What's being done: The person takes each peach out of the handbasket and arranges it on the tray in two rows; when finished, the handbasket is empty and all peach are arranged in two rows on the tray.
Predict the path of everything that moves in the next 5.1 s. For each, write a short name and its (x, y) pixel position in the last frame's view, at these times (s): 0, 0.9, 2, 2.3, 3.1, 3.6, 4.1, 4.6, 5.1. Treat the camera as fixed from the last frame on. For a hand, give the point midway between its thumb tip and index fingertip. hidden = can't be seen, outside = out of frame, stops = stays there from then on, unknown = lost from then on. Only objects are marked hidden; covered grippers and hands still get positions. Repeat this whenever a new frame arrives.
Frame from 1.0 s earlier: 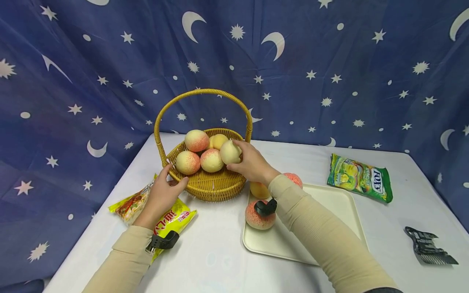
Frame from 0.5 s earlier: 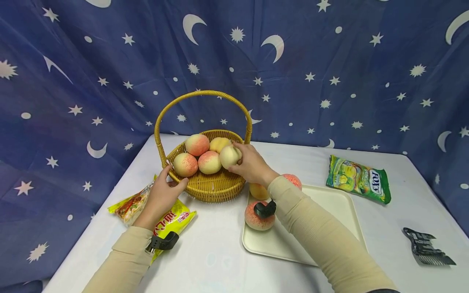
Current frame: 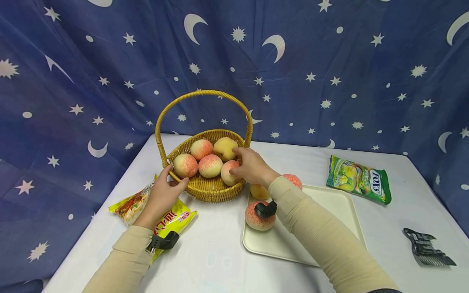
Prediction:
pink speckled peach: (232, 173) (230, 174) (229, 177) (229, 177) (227, 177) (227, 178) (227, 177) (231, 169) (244, 161)
right hand: (230, 160) (228, 168) (226, 175) (226, 176) (225, 173) (224, 176) (225, 174) (232, 164) (245, 157)

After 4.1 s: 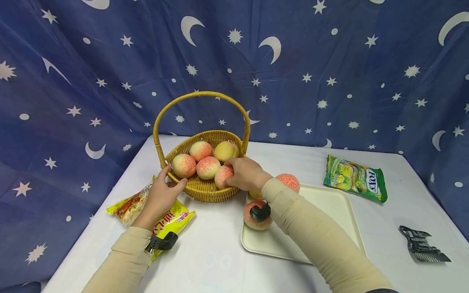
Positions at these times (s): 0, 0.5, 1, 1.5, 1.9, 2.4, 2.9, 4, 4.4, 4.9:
pink speckled peach: (225, 177) (229, 169) (242, 161) (269, 164) (289, 175) (298, 188) (296, 197) (291, 214) stops
right hand: (223, 175) (230, 164) (242, 157) (271, 161) (291, 170) (300, 184) (298, 193) (292, 208) (289, 208) (287, 210)

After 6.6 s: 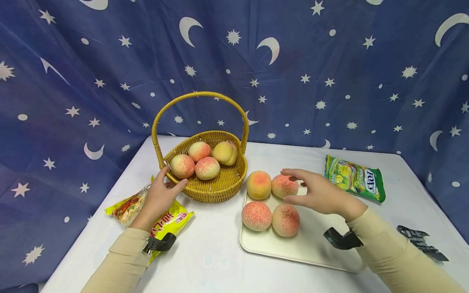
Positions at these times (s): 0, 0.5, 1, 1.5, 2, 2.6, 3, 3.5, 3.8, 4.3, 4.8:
pink speckled peach: (207, 168) (207, 168) (207, 168) (207, 168) (206, 169) (207, 171) (208, 171) (208, 172) (211, 169) (219, 163) (249, 161)
right hand: (280, 186) (239, 161) (211, 161) (208, 166) (208, 167) (208, 168) (209, 169) (210, 171) (212, 168) (220, 162) (253, 160)

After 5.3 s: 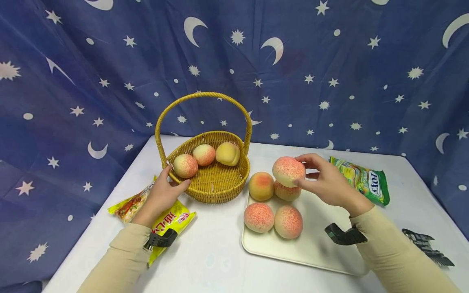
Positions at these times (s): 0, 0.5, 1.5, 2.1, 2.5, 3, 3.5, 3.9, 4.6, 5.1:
pink speckled peach: (289, 172) (305, 180) (317, 186) (322, 199) (319, 196) (316, 193) stops
right hand: (293, 171) (310, 179) (323, 185) (327, 195) (323, 191) (320, 188) (318, 188) (318, 188) (318, 173) (265, 169)

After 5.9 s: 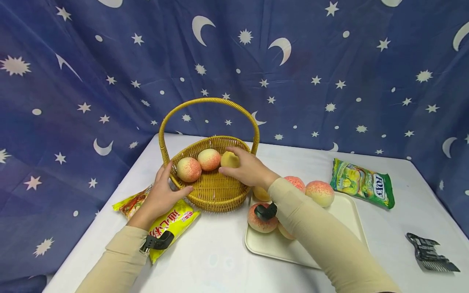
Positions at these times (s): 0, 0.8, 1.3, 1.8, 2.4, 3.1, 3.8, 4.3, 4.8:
yellow-orange peach: (230, 160) (228, 161) (227, 167) (226, 172) (225, 177) (224, 186) (223, 185) (226, 176) (248, 172)
right hand: (222, 158) (223, 157) (221, 164) (222, 168) (223, 173) (221, 181) (220, 181) (225, 173) (247, 169)

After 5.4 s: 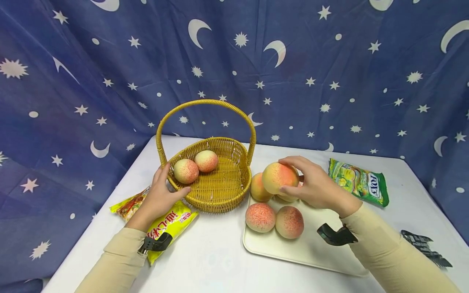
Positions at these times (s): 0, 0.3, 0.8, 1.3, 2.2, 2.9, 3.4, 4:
yellow-orange peach: (280, 178) (296, 185) (315, 193) (324, 207) (323, 220) (320, 221) stops
right hand: (279, 175) (294, 180) (313, 189) (322, 201) (320, 213) (317, 215) stops

